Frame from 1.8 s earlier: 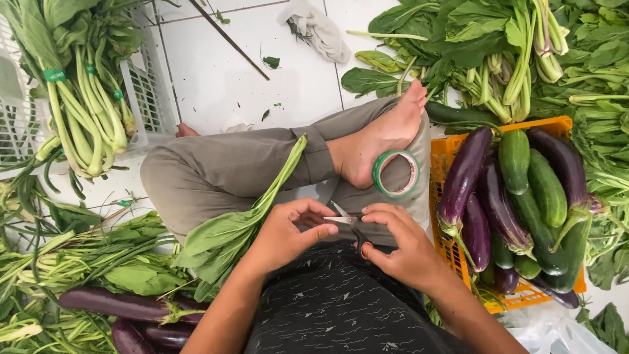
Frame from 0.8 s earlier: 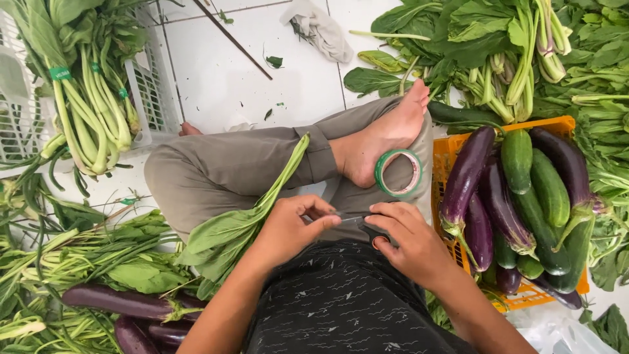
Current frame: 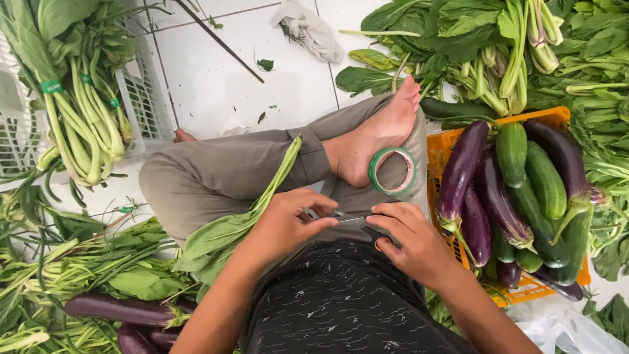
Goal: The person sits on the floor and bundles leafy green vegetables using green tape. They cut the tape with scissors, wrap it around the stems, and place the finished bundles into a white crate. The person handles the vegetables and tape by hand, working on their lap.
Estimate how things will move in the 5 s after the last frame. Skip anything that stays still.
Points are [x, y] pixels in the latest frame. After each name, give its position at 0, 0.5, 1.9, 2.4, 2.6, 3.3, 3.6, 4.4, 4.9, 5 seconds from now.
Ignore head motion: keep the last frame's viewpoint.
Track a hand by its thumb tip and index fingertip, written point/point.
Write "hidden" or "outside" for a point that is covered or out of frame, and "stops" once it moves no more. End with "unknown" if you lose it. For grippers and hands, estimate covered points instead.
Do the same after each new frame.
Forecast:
roll of green tape: [392, 171] [392, 171] [340, 202] [323, 210] [320, 211] [322, 217] [322, 217] [320, 214] [318, 222] [314, 223]
left hand: [330, 222]/[334, 210] [313, 219]/[318, 216] [342, 213]/[328, 166] [298, 177]/[331, 179] [295, 177]/[331, 187] [296, 182]/[317, 192] [295, 180]/[316, 192] [289, 182]/[311, 189] [282, 192]/[303, 200] [278, 193]/[299, 200]
right hand: [378, 231]/[369, 217] [373, 253]/[363, 228] [350, 235]/[351, 231] [338, 239]/[331, 224] [337, 241]/[332, 227] [343, 247]/[349, 245] [348, 243]/[350, 241] [352, 238]/[351, 234] [354, 237]/[345, 232] [350, 239]/[340, 234]

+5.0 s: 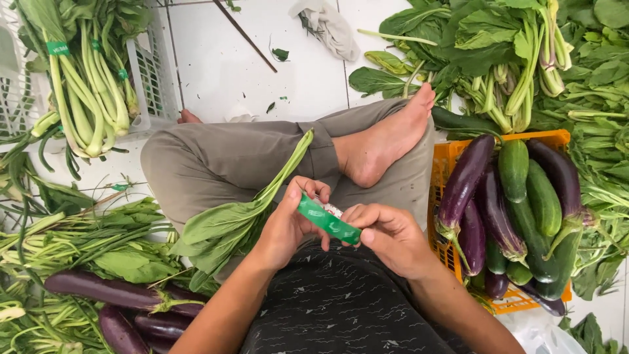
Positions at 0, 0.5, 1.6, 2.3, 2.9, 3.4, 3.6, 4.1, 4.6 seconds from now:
roll of green tape: [329, 218] [353, 206] [340, 216] [341, 211] [338, 217] [328, 230] stops
left hand: [293, 186]/[312, 194] [347, 247]/[333, 227] [323, 229]/[326, 210] [323, 228]/[336, 194] [321, 244]/[333, 238] [309, 251]/[322, 244] [306, 250]/[320, 244] [307, 249]/[319, 246] [307, 249]/[324, 243]
right hand: [363, 237]/[353, 232] [369, 225]/[353, 218] [333, 258]/[339, 251] [334, 253]/[336, 242] [332, 265]/[333, 253] [328, 276]/[328, 266] stops

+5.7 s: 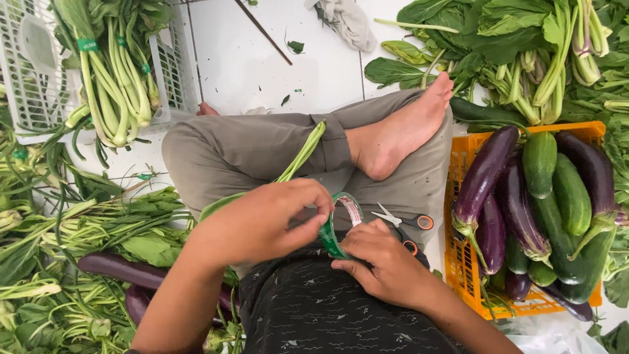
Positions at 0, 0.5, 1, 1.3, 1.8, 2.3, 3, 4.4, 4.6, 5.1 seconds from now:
roll of green tape: [341, 225] [347, 220] [345, 221] [345, 222] [346, 223] [344, 220] [348, 220] [354, 228] [352, 229] [369, 193]
left hand: [318, 225]/[321, 218] [326, 234]/[326, 221] [318, 228]/[327, 217] [319, 225]/[323, 219] [336, 214]/[328, 209] [336, 196]/[330, 194] [340, 206]/[339, 200] [345, 176]/[309, 181] [339, 174]/[319, 159] [368, 172]/[366, 151]
right hand: [337, 269]/[341, 261] [339, 264]/[345, 257] [339, 266]/[343, 259] [337, 267]/[344, 260] [340, 264]/[337, 259] [344, 261]/[339, 251] [344, 260]/[337, 251] [361, 257]/[353, 255] [356, 259]/[346, 257] [368, 218]/[371, 216]

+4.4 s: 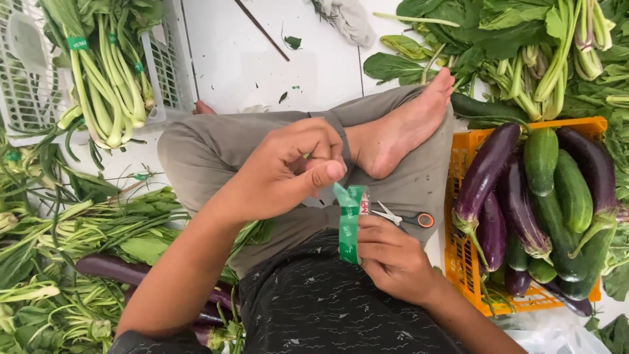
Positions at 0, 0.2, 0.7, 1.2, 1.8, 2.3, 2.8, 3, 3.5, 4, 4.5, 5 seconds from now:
small scissors with black and orange handles: [403, 221] [403, 221] [402, 220] [402, 219] [405, 230] [437, 252] [432, 216] [435, 214] [433, 227] [437, 234] [420, 210] [416, 207]
roll of green tape: [352, 225] [350, 226] [367, 190] [395, 185] [404, 201] [393, 199] [396, 204] [399, 207] [398, 223] [403, 221] [385, 212] [389, 219]
short strip of green tape: hidden hidden hidden hidden hidden hidden hidden hidden [414, 199] [432, 178] [411, 161] [425, 183]
left hand: [342, 173]/[305, 178] [335, 171]/[315, 156] [365, 169]/[364, 147] [392, 157]/[385, 155] [401, 184]/[391, 179] [392, 184]/[384, 179] [400, 184]/[395, 182] [402, 184]/[396, 186] [413, 194]/[406, 195] [419, 172]/[425, 191] [397, 158]/[408, 175] [416, 188]/[411, 181]
right hand: [359, 254]/[351, 253] [355, 256]/[344, 254] [366, 215]/[370, 213] [386, 208]/[392, 204] [408, 251]/[415, 229] [451, 276]/[445, 247] [443, 249]/[439, 207] [447, 247]/[439, 205] [454, 243]/[439, 222] [456, 246]/[446, 224] [423, 219]/[424, 204] [444, 177]/[442, 179]

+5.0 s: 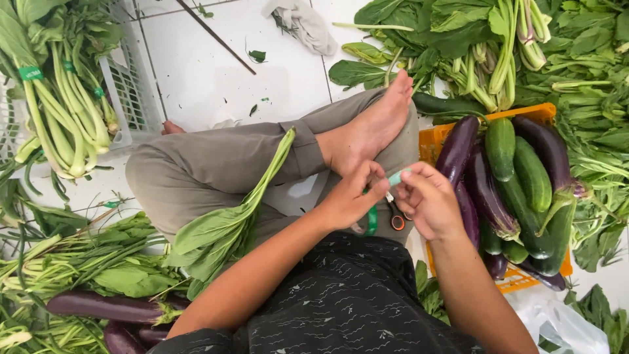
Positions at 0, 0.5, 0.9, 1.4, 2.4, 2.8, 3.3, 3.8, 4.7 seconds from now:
roll of green tape: [365, 218] [379, 206] stops
bunch of leafy greens: [242, 211] [242, 211] [231, 221] [236, 229] [238, 234] [238, 231] [246, 237] [252, 238] [242, 226]
short strip of green tape: [394, 179] [421, 165] [368, 166] [283, 188] [299, 203] [295, 206] [316, 230] [323, 235] [315, 236]
left hand: [386, 185]/[381, 178] [334, 163]/[333, 128] [282, 189]/[265, 181] [295, 215]/[286, 219] [302, 224]/[293, 207] [296, 224]/[288, 207] [315, 242]/[297, 237] [317, 249]/[311, 241] [308, 245]/[302, 240]
right hand: [410, 171]/[410, 174] [431, 169]/[433, 166] [382, 166]/[384, 161] [297, 196]/[288, 195] [309, 219]/[307, 219] [309, 231]/[299, 223] [314, 220]/[314, 206] [316, 212]/[331, 222] [339, 198]/[329, 195]

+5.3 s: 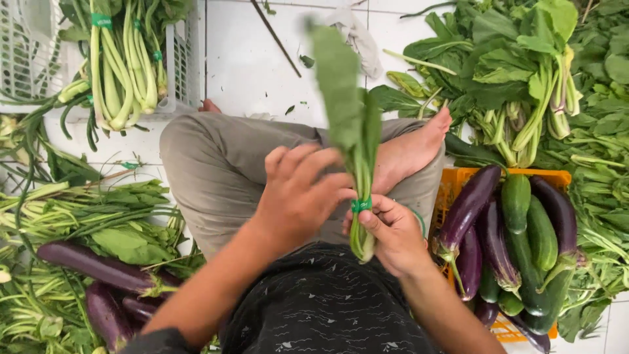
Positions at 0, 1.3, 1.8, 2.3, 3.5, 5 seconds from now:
bunch of leafy greens: [357, 143] [358, 124] [355, 125] [347, 124] [264, 84] [143, 19]
short strip of green tape: [362, 205] [348, 173] [347, 174] [351, 163] [272, 114] hidden
left hand: [354, 195]/[349, 182] [335, 172]/[334, 172] [339, 170]/[336, 169] [340, 165]/[340, 162] [262, 115]/[271, 119] [66, 74]/[61, 71]
right hand: [363, 216]/[355, 207] [358, 181]/[346, 171] [355, 182]/[344, 169] [352, 175]/[362, 162] [343, 180]/[344, 159] [422, 199]/[418, 184]

